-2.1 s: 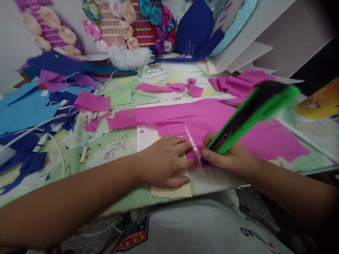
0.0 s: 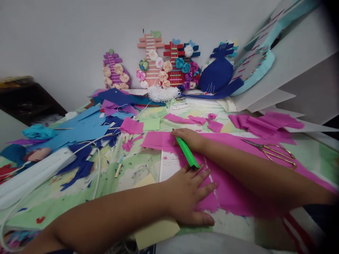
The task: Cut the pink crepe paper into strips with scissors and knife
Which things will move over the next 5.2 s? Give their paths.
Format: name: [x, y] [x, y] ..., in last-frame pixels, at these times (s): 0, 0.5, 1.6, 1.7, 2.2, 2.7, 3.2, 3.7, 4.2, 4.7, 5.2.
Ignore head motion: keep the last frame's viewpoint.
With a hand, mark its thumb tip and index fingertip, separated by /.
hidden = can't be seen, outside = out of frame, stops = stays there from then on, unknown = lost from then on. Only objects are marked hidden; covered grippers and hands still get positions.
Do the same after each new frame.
green utility knife: [186, 151] [186, 151] [184, 150] [185, 150] [211, 142] [197, 122] stops
gold-handled scissors: [265, 148] [265, 148] [265, 148] [265, 148] [265, 148] [265, 148] [265, 148] [269, 151] [280, 150] [264, 140] [239, 136]
large pink crepe paper sheet: [238, 171] [238, 171] [238, 171] [238, 171] [238, 171] [238, 171] [238, 171] [247, 174] [251, 167] [236, 160] [244, 164]
left hand: [215, 226]/[216, 183] [217, 229]/[217, 184] [219, 229]/[218, 186] [218, 228]/[218, 186] [218, 226]/[215, 184] [208, 198]/[203, 196] [200, 189]/[201, 187] [200, 190]/[199, 190] [199, 192]/[194, 191] [205, 203]/[199, 202] [206, 209]/[203, 207]
right hand: [174, 142]/[169, 136] [173, 142]/[170, 134] [173, 141]/[170, 134] [173, 140]/[170, 133] [195, 137]/[192, 127] [205, 127]/[210, 123] [274, 153]/[292, 158] [266, 154]/[278, 162] [276, 156]/[286, 158] [262, 144]/[262, 143] [232, 146]/[234, 130]

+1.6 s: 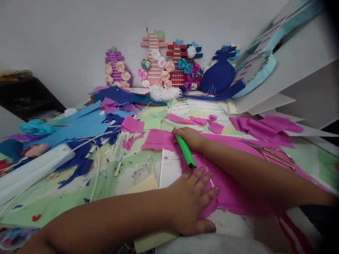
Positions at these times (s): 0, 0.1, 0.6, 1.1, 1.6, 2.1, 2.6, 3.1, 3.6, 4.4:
green utility knife: [185, 150] [186, 151] [213, 143] [198, 123] stops
gold-handled scissors: [265, 151] [265, 151] [265, 151] [265, 151] [265, 151] [269, 153] [281, 153] [265, 142] [242, 138] [206, 129]
large pink crepe paper sheet: [238, 172] [238, 172] [238, 172] [238, 172] [238, 172] [246, 175] [250, 169] [236, 161] [244, 166] [232, 165]
left hand: [220, 231]/[219, 187] [219, 229]/[219, 187] [219, 228]/[216, 185] [209, 199]/[204, 197] [201, 190]/[202, 188] [201, 191]/[199, 190] [200, 193]/[195, 192] [206, 204]/[200, 203] [206, 210]/[203, 208] [204, 206]/[202, 204]
right hand: [174, 141]/[171, 134] [174, 140]/[171, 132] [196, 138]/[193, 127] [206, 128]/[211, 124] [274, 156]/[291, 161] [266, 156]/[277, 164] [276, 159]/[285, 161] [263, 147]/[262, 145] [234, 147]/[236, 131] [204, 141]/[204, 127]

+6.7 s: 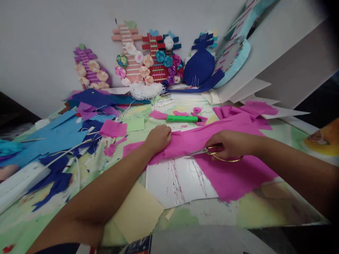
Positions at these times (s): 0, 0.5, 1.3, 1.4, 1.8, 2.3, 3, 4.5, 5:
gold-handled scissors: [209, 150] [207, 151] [204, 154] [202, 153] [199, 152] [198, 154] [189, 153] [198, 157] [187, 158]
right hand: [217, 154]/[217, 156] [218, 154]/[221, 154] [208, 163]/[206, 156] [207, 163]/[205, 156] [206, 159]/[206, 154] [205, 162]/[207, 157] [192, 164]/[198, 158] [202, 171]/[209, 164] [187, 172]/[194, 163]

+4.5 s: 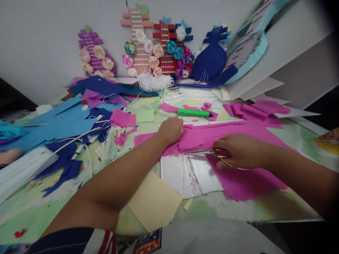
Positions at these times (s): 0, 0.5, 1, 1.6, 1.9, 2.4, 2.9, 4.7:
gold-handled scissors: [214, 152] [203, 152] [226, 155] [239, 107] [246, 101] [294, 94] [207, 134] [207, 140]
pale yellow card template: [154, 202] [154, 202] [154, 202] [154, 202] [154, 202] [147, 194] [150, 200] [106, 178]
large pink crepe paper sheet: [234, 150] [232, 151] [233, 152] [238, 155] [247, 159] [247, 159] [242, 159] [214, 143]
small pink crepe paper rectangle: [190, 140] [189, 140] [189, 139] [206, 118] [221, 117] [263, 109] [260, 109] [260, 109]
left hand: [182, 126]/[180, 128] [182, 126]/[181, 128] [181, 126]/[181, 129] [205, 103]/[200, 108] [221, 134]/[215, 108] [163, 229]/[167, 198] [157, 235]/[161, 215] [119, 145]/[116, 149]
right hand: [219, 165]/[226, 159] [204, 165]/[209, 157] [227, 169]/[227, 159] [221, 118]/[218, 116] [238, 109]/[234, 103] [281, 102]/[298, 98] [207, 147]/[204, 133] [210, 152]/[212, 144]

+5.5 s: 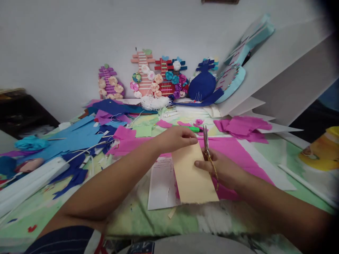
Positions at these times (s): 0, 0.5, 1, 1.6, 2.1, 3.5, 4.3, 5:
gold-handled scissors: [207, 153] [200, 155] [185, 167] [184, 173] [184, 160] [185, 172] [187, 157] [219, 148]
pale yellow card template: [193, 172] [190, 171] [187, 173] [186, 174] [187, 173] [187, 177] [189, 180] [191, 180]
left hand: [195, 137]/[194, 139] [184, 212]/[175, 211] [183, 212]/[173, 214] [181, 212]/[171, 217] [182, 214]/[176, 209] [183, 224]/[183, 205] [183, 227]/[184, 211] [198, 198]/[194, 174]
right hand: [196, 162]/[194, 156] [199, 163]/[206, 162] [192, 179]/[185, 164] [194, 181]/[186, 173] [191, 175]/[186, 164] [191, 188]/[186, 170] [190, 173]/[188, 159] [222, 152]/[222, 152]

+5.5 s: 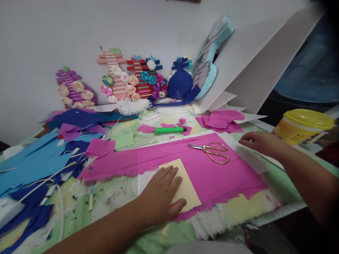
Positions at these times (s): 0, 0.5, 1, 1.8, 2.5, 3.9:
green utility knife: [169, 131] [168, 129] [175, 103] [175, 125] [163, 126] [173, 140]
narrow pink crepe paper scrap: [151, 129] [151, 129] [163, 118] [155, 147] [151, 144] [156, 135]
left hand: [183, 202]/[181, 180] [184, 204]/[182, 181] [185, 202]/[181, 181] [183, 208]/[178, 192] [183, 208]/[177, 193] [182, 207]/[182, 185]
right hand: [241, 140]/[243, 143] [173, 136]/[175, 128] [173, 106]/[176, 115] [165, 127]/[170, 130] [159, 123]/[154, 131] [163, 156]/[161, 153]

